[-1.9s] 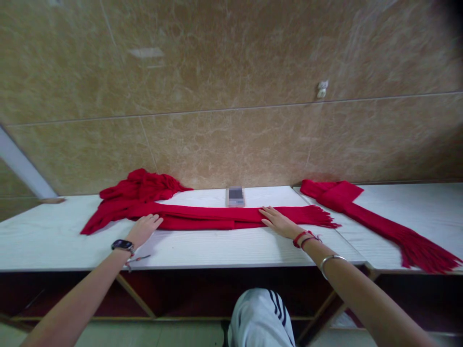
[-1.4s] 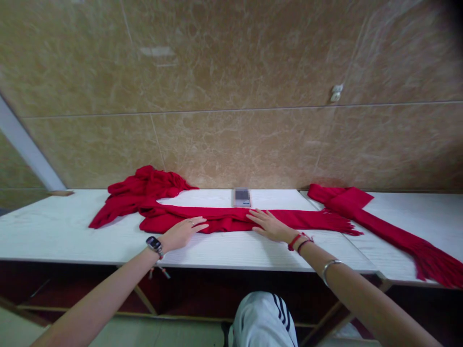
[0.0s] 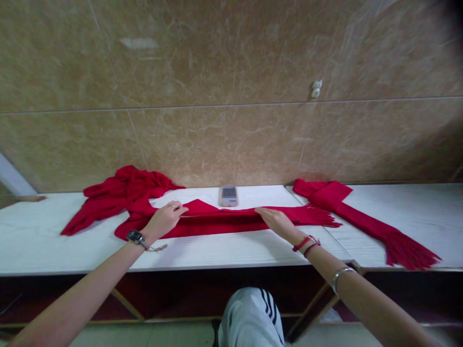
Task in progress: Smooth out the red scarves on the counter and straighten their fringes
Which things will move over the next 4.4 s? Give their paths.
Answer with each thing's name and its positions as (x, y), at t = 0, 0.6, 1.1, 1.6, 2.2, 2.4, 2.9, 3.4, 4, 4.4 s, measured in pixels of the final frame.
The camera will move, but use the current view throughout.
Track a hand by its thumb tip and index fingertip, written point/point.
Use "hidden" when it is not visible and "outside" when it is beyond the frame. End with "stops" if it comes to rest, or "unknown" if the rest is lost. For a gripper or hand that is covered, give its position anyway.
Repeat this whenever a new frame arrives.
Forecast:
left hand: (179, 217)/(189, 215) (178, 226)/(190, 225) (203, 229)/(213, 224) (214, 228)/(220, 222) (203, 222)/(212, 222) (204, 224)/(210, 223) (203, 229)/(208, 230) (227, 225)/(232, 216) (214, 226)/(220, 216) (213, 226)/(220, 217)
right hand: (263, 218)/(253, 213) (265, 226)/(254, 223) (269, 226)/(256, 220) (282, 224)/(274, 216) (248, 226)/(244, 225) (248, 225)/(242, 223) (252, 229)/(243, 226) (256, 230)/(254, 217) (239, 223)/(237, 211) (302, 217)/(295, 214)

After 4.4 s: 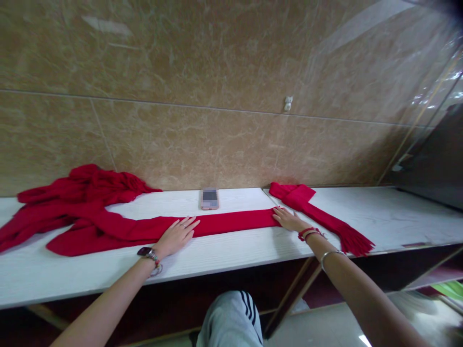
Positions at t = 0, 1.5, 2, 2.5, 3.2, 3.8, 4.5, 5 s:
long red fringed scarf: (184, 227) (187, 228) (187, 230) (183, 230) (183, 230) (169, 233) (167, 235) (168, 237)
right hand: (277, 218)/(271, 215) (179, 247)/(174, 232) (177, 248)/(172, 236) (177, 248)/(173, 235) (182, 243)/(176, 234) (190, 235)/(180, 233) (197, 235)/(184, 233) (194, 240)/(183, 239)

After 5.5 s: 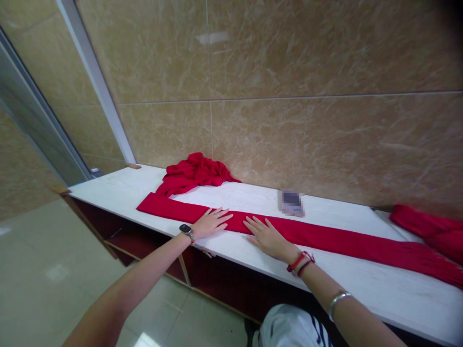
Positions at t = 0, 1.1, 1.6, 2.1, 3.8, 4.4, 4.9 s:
long red fringed scarf: (250, 224) (259, 221) (277, 221) (264, 223) (245, 222) (248, 220) (261, 220)
left hand: (227, 226)/(234, 217) (239, 217)/(243, 209) (312, 234)/(316, 225) (302, 234)/(303, 224) (161, 203)/(160, 197) (203, 216)/(208, 207) (254, 216)/(255, 206)
right hand: (249, 237)/(245, 222) (402, 252)/(383, 245) (389, 249)/(374, 238) (326, 235)/(320, 222) (232, 228)/(229, 218) (283, 234)/(277, 222) (354, 235)/(345, 223)

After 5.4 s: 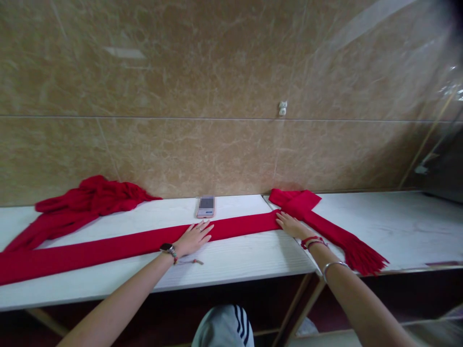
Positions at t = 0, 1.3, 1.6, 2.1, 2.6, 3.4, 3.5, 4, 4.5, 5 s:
long red fringed scarf: (163, 239) (150, 242) stops
left hand: (209, 237)/(214, 227) (186, 215)/(185, 210) (186, 216)/(185, 211) (188, 217)/(187, 211) (188, 219)/(187, 216) (209, 232)/(214, 220) (209, 234)/(217, 224) (211, 240)/(218, 227) stops

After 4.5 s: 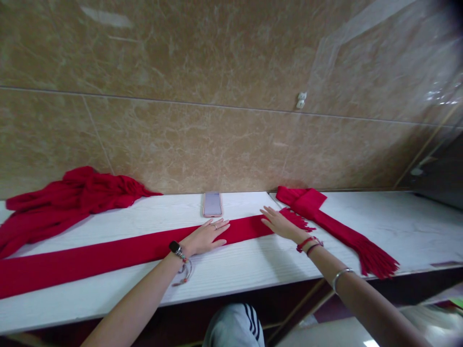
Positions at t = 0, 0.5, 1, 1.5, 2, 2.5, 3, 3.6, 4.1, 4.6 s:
long red fringed scarf: (159, 245) (159, 244) (160, 245) (158, 244) (158, 245) (159, 247) (161, 239) (165, 236) (168, 237) (169, 236)
left hand: (226, 242)/(232, 227) (225, 240)/(231, 229) (225, 240)/(231, 230) (219, 227)/(222, 221) (214, 229)/(215, 228) (175, 240)/(177, 231) (121, 233)/(127, 224) (111, 243)/(134, 233) (140, 249)/(160, 236) (212, 238)/(219, 227)
right hand: (263, 221)/(259, 212) (252, 226)/(248, 216) (269, 220)/(263, 215) (247, 218)/(240, 215) (244, 225)/(240, 220) (271, 225)/(265, 220) (279, 218)/(275, 214) (289, 226)/(284, 226) (294, 226)/(287, 226) (243, 232)/(237, 221)

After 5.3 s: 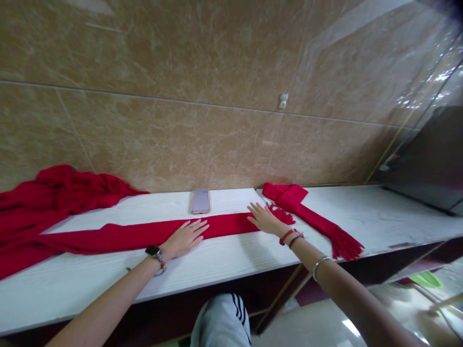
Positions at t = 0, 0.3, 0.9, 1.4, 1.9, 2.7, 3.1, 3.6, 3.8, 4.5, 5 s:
left hand: (203, 238)/(210, 227) (203, 238)/(210, 227) (186, 215)/(188, 207) (159, 213)/(157, 207) (161, 210)/(160, 206) (167, 218)/(169, 214) (168, 218)/(171, 212) (172, 220)/(176, 217) (174, 221)/(178, 218) (175, 229)/(175, 227) (160, 240)/(164, 232)
right hand: (249, 221)/(246, 211) (235, 228)/(230, 218) (221, 211)/(218, 202) (207, 203)/(204, 196) (207, 195)/(203, 193) (208, 199)/(205, 189) (211, 203)/(208, 196) (237, 222)/(233, 216) (245, 220)/(242, 216) (263, 221)/(259, 220) (271, 223)/(269, 222)

